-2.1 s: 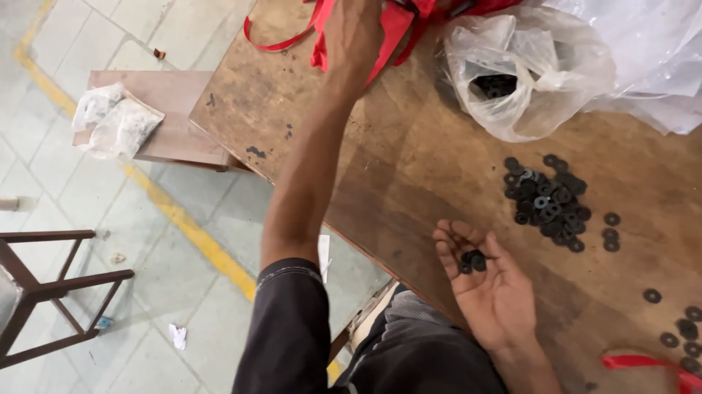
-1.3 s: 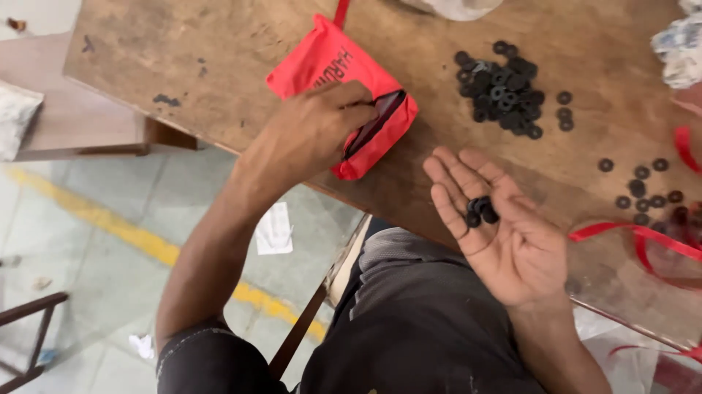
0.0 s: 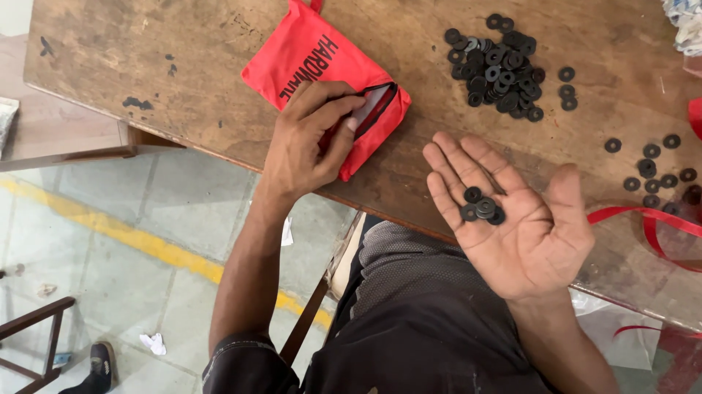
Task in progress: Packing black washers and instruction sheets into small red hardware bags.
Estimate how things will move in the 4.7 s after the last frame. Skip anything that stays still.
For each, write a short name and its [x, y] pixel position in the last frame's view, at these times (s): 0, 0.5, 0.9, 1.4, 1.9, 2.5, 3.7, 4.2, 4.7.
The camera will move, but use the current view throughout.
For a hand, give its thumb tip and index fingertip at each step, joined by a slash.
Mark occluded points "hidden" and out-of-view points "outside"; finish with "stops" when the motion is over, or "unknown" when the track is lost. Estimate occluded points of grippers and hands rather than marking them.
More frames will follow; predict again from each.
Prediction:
small red HARDWARE zip bag: [325, 83] [324, 84] [324, 86] [326, 99] [346, 109] [352, 115] [288, 114] [290, 116] [282, 118]
handful of black washers: [482, 207] [480, 211] [478, 213] [416, 173] hidden hidden hidden hidden hidden
left hand: [349, 119]/[359, 101] [353, 120]/[356, 102] [356, 120]/[361, 107] [346, 133]/[345, 118] [353, 137]/[352, 119] [337, 137]/[338, 121] [328, 142]/[326, 127] [331, 140]/[329, 126] [326, 141]/[321, 124]
right hand: [570, 165]/[466, 142] [580, 171]/[464, 144] [574, 168]/[459, 149] [465, 115]/[391, 125] [440, 75]/[354, 79] [436, 89]/[352, 89] outside outside outside

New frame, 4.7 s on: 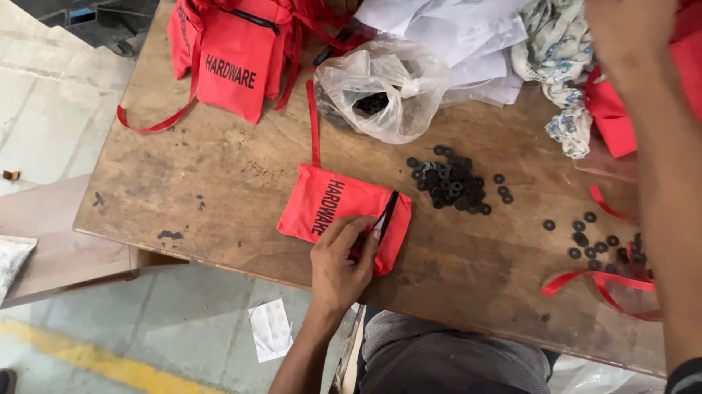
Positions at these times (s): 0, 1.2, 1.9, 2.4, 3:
small red HARDWARE zip bag: [344, 214] [367, 228] stops
instruction sheet in clear plastic sleeve: hidden [526, 294] [525, 289] [543, 329] [519, 319]
left hand: [374, 232]/[372, 219] [503, 290]/[542, 317] [496, 286]/[496, 261] [469, 325]/[524, 324] [486, 321]/[496, 330]
right hand: outside/[604, 2] [556, 271]/[526, 244] [550, 276]/[579, 222] [572, 319]/[571, 303] [572, 341]/[571, 336]

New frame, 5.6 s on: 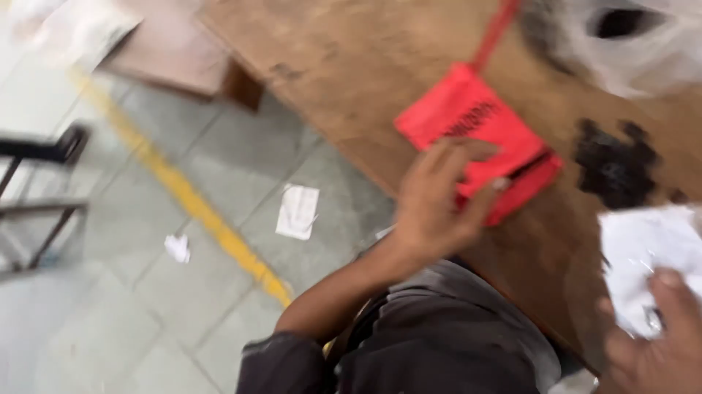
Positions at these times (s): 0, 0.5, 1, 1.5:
small red HARDWARE zip bag: [479, 140] [532, 153] [522, 155] [509, 149]
instruction sheet in clear plastic sleeve: [653, 263] [575, 229] [553, 219] [539, 196]
left hand: [509, 189]/[494, 159] [542, 197]/[532, 191] [528, 192]/[518, 189] [535, 193]/[528, 185]
right hand: [676, 293]/[688, 279] [578, 239]/[590, 226] [535, 229]/[548, 198] [534, 193]/[566, 173]

